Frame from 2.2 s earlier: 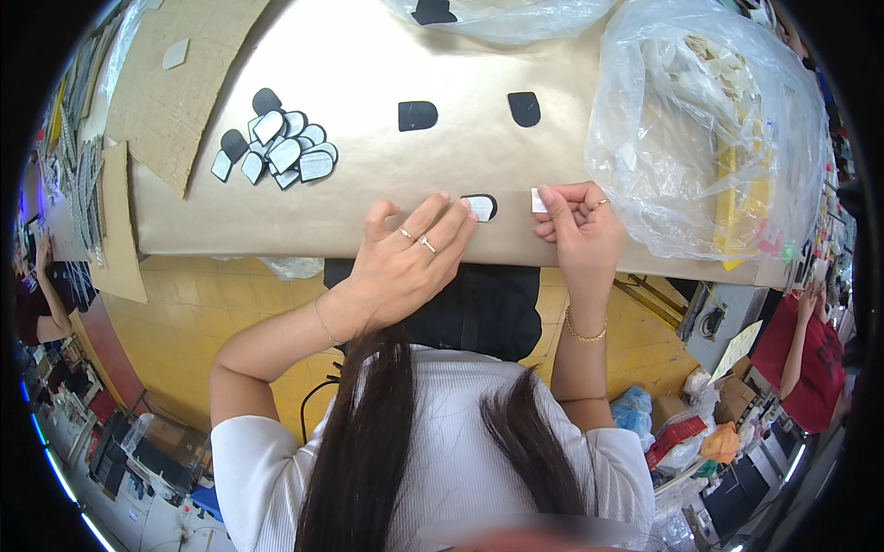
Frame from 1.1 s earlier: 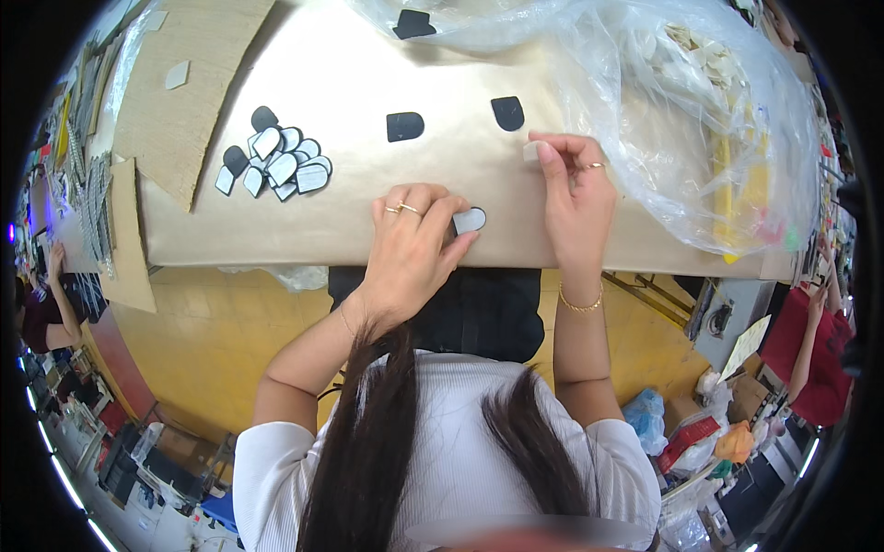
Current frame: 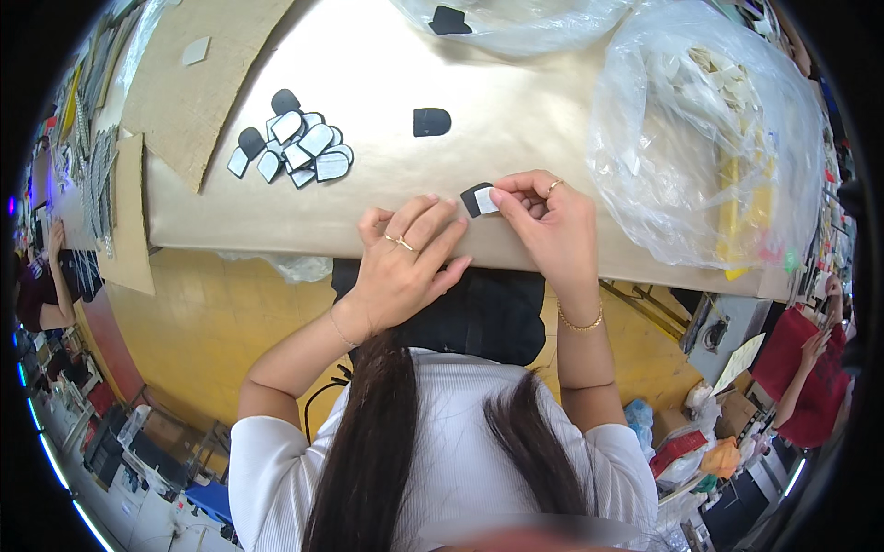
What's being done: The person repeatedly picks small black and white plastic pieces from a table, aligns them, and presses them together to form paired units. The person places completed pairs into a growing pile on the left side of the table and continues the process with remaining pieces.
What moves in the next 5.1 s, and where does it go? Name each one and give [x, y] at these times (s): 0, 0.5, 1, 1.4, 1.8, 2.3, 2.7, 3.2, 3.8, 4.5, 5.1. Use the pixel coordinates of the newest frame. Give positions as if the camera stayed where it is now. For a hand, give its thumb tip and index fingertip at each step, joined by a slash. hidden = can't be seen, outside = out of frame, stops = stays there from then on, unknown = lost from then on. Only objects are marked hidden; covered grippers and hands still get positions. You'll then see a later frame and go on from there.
black rounded tab: [477, 200] [477, 200] [480, 199] [479, 196] [462, 198] [366, 155] [285, 126] stops
white rounded insert: [488, 200] [478, 202] [480, 199] [479, 196] [462, 198] [366, 155] [285, 126] stops
black rounded tab: [431, 121] [431, 121] [431, 121] [431, 121] [431, 121] [431, 121] [466, 164] [469, 194] [468, 201] [467, 201] [475, 196]
white rounded insert: hidden hidden hidden hidden hidden [645, 157] [659, 168] [496, 180] [470, 201] [464, 202] [473, 198]
left hand: [456, 261]/[464, 220] [461, 265]/[467, 218] [463, 263]/[470, 212] [465, 246]/[470, 198] [471, 198]/[464, 187] [294, 140]/[276, 121] [460, 212]/[457, 174] [466, 238]/[470, 208] [446, 237]/[453, 221] [453, 238]/[461, 212] [453, 232]/[464, 208]
right hand: [496, 192]/[501, 187] [485, 193]/[492, 186] [482, 194]/[497, 183] [531, 204]/[543, 185] [629, 166]/[631, 145] [655, 162]/[654, 142] [663, 171]/[667, 169] [500, 179]/[503, 169] [478, 193]/[484, 195] [476, 196]/[482, 195] [481, 208]/[481, 178]

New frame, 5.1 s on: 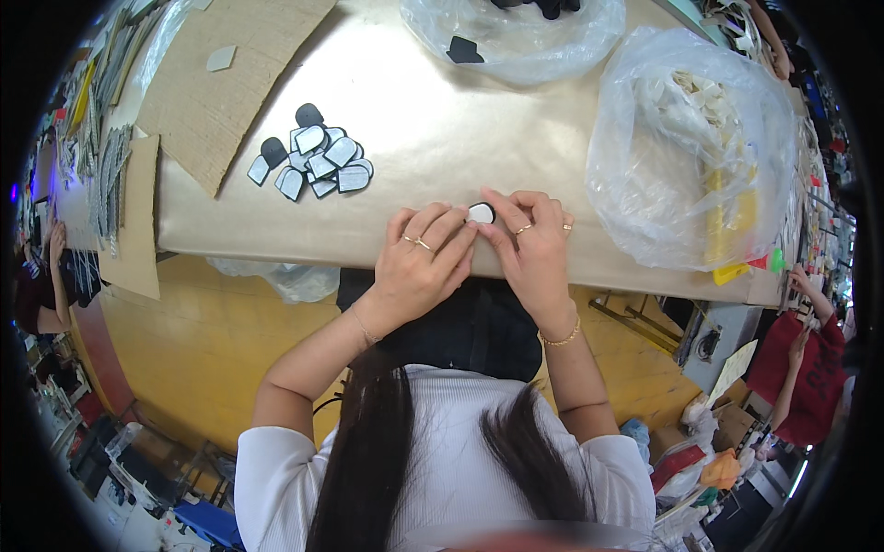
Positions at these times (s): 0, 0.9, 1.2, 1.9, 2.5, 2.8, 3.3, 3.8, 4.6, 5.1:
white rounded insert: [479, 214] [461, 246] [419, 250] [486, 261] [480, 250] [473, 237] [506, 227] [475, 223] stops
left hand: [460, 247]/[472, 223] [457, 255]/[461, 225] [411, 254]/[420, 227] [485, 268]/[494, 235] [482, 256]/[491, 221] [473, 240]/[470, 213] [463, 261]/[462, 228] [451, 276]/[461, 238] [448, 271]/[465, 230] [463, 246]/[465, 209]
right hand: [487, 224]/[488, 195] [475, 257]/[480, 246] [440, 263]/[434, 240] [498, 287]/[514, 237] [640, 214]/[648, 196] [663, 208]/[674, 187] [510, 226]/[509, 217] [481, 211]/[485, 213] [482, 216]/[495, 215] [484, 229]/[483, 202]

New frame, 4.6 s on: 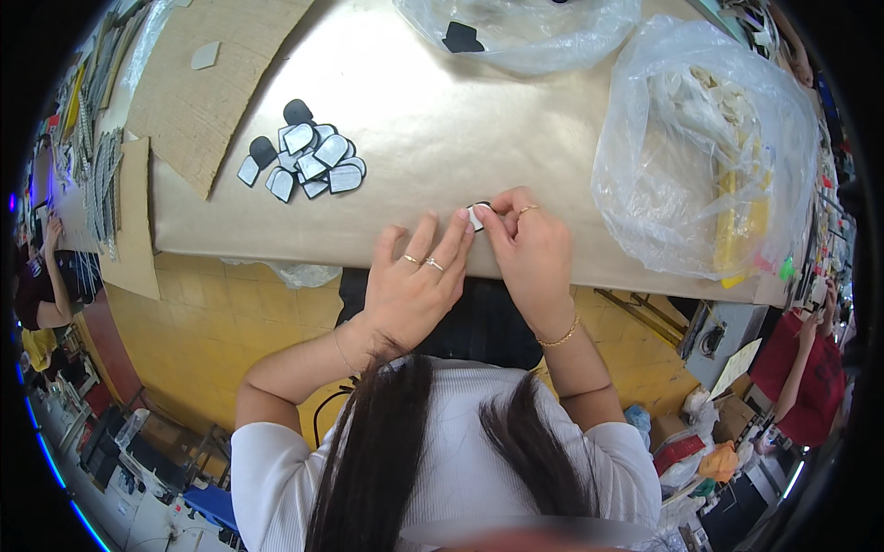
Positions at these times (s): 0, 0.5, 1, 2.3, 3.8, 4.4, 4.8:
black rounded tab: [479, 215] [478, 218] [484, 217] hidden [326, 149] stops
white rounded insert: [478, 217] [478, 217] [483, 217] hidden [326, 149] stops
black rounded tab: [461, 37] [461, 37] [461, 37] [457, 76] [478, 221] stops
white rounded insert: hidden hidden [485, 230] [533, 201] [502, 227] [478, 224] [477, 222]
left hand: [448, 268]/[465, 227] [464, 243]/[465, 206] [464, 238]/[465, 208] [444, 85]/[439, 71] [452, 236]/[457, 217] [445, 263]/[463, 235] [444, 264]/[468, 236]
right hand: [483, 212]/[497, 211] [485, 226]/[485, 199] [498, 231]/[504, 227] [529, 204]/[530, 198] [507, 218]/[507, 215] [482, 216]/[487, 218] [481, 214]/[488, 217]

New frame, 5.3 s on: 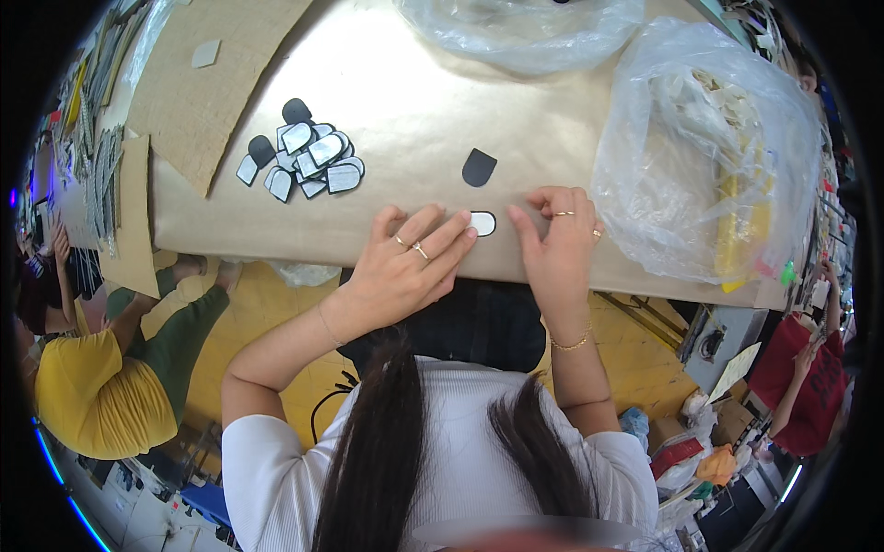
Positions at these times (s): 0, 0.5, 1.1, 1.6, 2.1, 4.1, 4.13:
white rounded insert: hidden hidden [544, 218] [550, 195] stops
left hand: [445, 264]/[467, 233] [460, 240]/[469, 210] [460, 240]/[469, 213] [463, 238]/[469, 221] [468, 244]/[470, 229] [445, 268]/[462, 236] [444, 269]/[462, 237]
right hand: [510, 214]/[527, 201] [486, 236]/[485, 217] [530, 228]/[540, 218] [488, 237]/[497, 224] [492, 241]/[500, 237] [489, 217]/[496, 214] [489, 218]/[496, 214]

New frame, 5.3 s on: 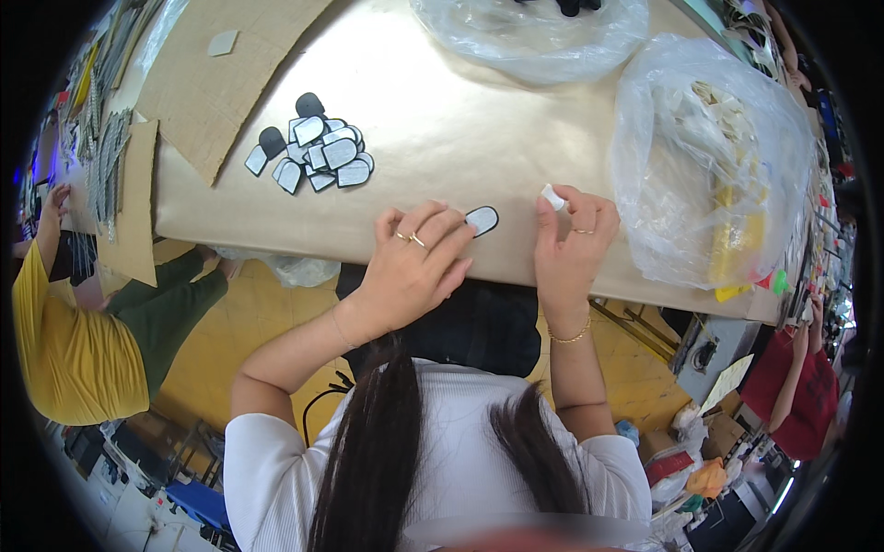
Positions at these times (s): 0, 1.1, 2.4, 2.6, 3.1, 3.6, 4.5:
white rounded insert: [554, 197] hidden [553, 218] [534, 233] [481, 248] stops
bunch of black rounded tabs: hidden outside [469, 121] stops
left hand: [457, 261]/[474, 225] [529, 0]/outside [471, 246]/[486, 232] [461, 275]/[482, 251] [453, 299]/[471, 269] [462, 302]/[476, 259] [471, 270]/[473, 232]
right hand: [538, 202]/[556, 183] [545, 206]/[549, 201] [548, 218]/[552, 202] [534, 230]/[536, 215] [485, 245]/[492, 223] [483, 243]/[487, 223] [501, 230]/[518, 211]

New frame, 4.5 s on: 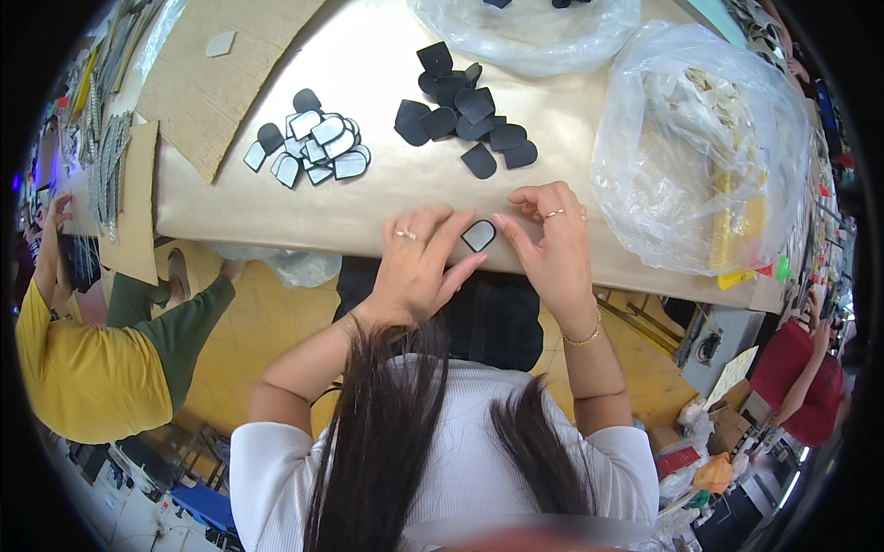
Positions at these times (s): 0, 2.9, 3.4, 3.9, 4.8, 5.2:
clear plastic bag of white pieces: [700, 146] [700, 146] [700, 146] [676, 135] [704, 120] [696, 125]
small bunch of white inserts: hidden hidden hidden hidden [681, 179] [597, 184]

